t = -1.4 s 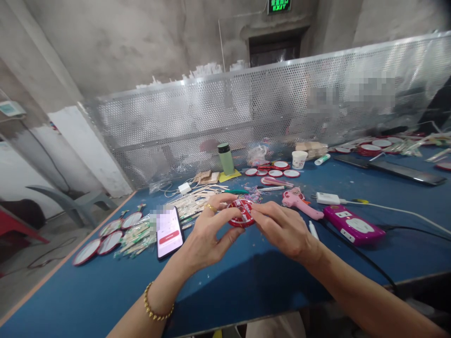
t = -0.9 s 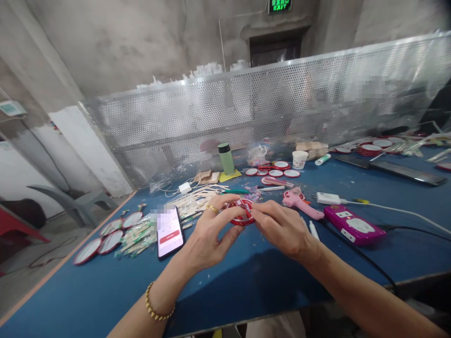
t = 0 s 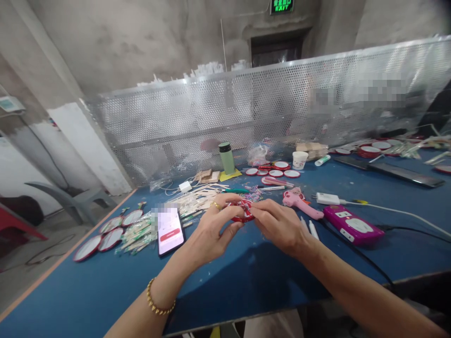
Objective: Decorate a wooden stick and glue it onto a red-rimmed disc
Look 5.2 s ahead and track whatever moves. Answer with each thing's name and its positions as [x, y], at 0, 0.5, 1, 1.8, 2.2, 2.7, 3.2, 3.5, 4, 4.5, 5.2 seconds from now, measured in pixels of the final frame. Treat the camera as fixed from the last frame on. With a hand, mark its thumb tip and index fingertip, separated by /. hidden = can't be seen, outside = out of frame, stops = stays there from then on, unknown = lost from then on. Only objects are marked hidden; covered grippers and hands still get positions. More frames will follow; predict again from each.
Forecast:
red-rimmed disc: [244, 210] [241, 226] [238, 232] [230, 229] [232, 232] stops
green-handled pliers: [237, 192] [237, 192] [237, 192] [237, 192] [237, 192] [237, 192] [226, 195] [232, 179] [235, 187] [240, 186] [240, 186]
left hand: [240, 222]/[247, 219] [233, 222]/[233, 226] [229, 228]/[229, 231] [222, 229]/[225, 228] [224, 229]/[225, 225] [213, 214]/[215, 217] [223, 213]/[224, 215] [235, 232]/[238, 232] [226, 221]/[229, 222] [227, 188]/[226, 183] [216, 185]/[216, 183]
right hand: [256, 216]/[248, 217] [252, 218]/[250, 221] [246, 227]/[239, 220] [279, 179]/[273, 177] [279, 178]/[274, 174] [277, 181]/[271, 176] [226, 201]/[228, 200] [232, 188]/[233, 188] [234, 183]/[238, 185] [294, 173]/[292, 183] [311, 170]/[307, 180]

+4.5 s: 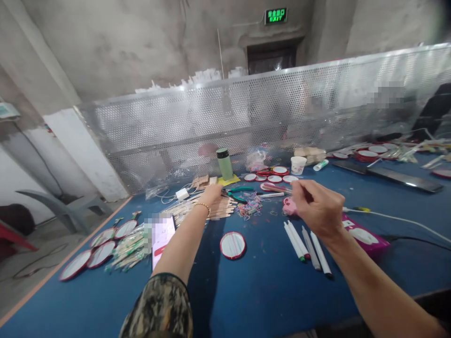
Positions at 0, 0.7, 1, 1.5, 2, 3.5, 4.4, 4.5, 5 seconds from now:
flat wooden stick: hidden hidden hidden [227, 227] [248, 242] [258, 252] [260, 255] [259, 255] [261, 260]
white marker with black end: [321, 253] [321, 253] [321, 253] [321, 253] [321, 253] [321, 253] [317, 256] [321, 258] [337, 256]
left hand: [226, 195]/[224, 189] [214, 192]/[214, 191] [235, 202]/[237, 203] [235, 215]/[233, 218] [255, 240]/[252, 235] [264, 253]/[259, 245] [266, 256]/[260, 249] [265, 254]/[260, 249] [275, 252]/[261, 250]
right hand: [295, 182]/[293, 192] [312, 178]/[308, 189] [339, 178]/[330, 189] [329, 232]/[326, 237] [333, 256]/[324, 262] [314, 256]/[311, 261] [315, 251]/[313, 256] [318, 253]/[317, 258] [314, 235]/[304, 230]

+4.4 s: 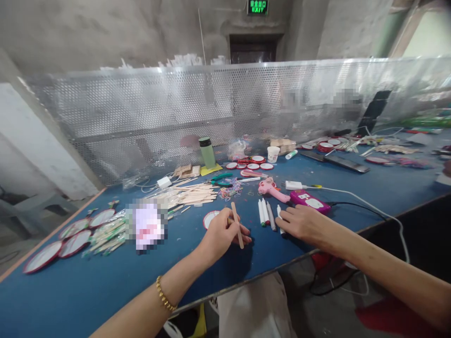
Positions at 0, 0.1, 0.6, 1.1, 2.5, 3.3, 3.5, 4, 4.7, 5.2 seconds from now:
flat wooden stick: [237, 225] [237, 226] [237, 227] [243, 233] stops
white marker with black end: [280, 220] [283, 220] [285, 201] [268, 216] stops
left hand: [242, 225]/[237, 220] [242, 224]/[237, 221] [248, 218]/[238, 220] [254, 225]/[246, 222] stops
right hand: [281, 219]/[280, 224] [283, 220]/[282, 224] [276, 198]/[270, 196] [250, 209]/[247, 209] [248, 209]/[247, 213] stops

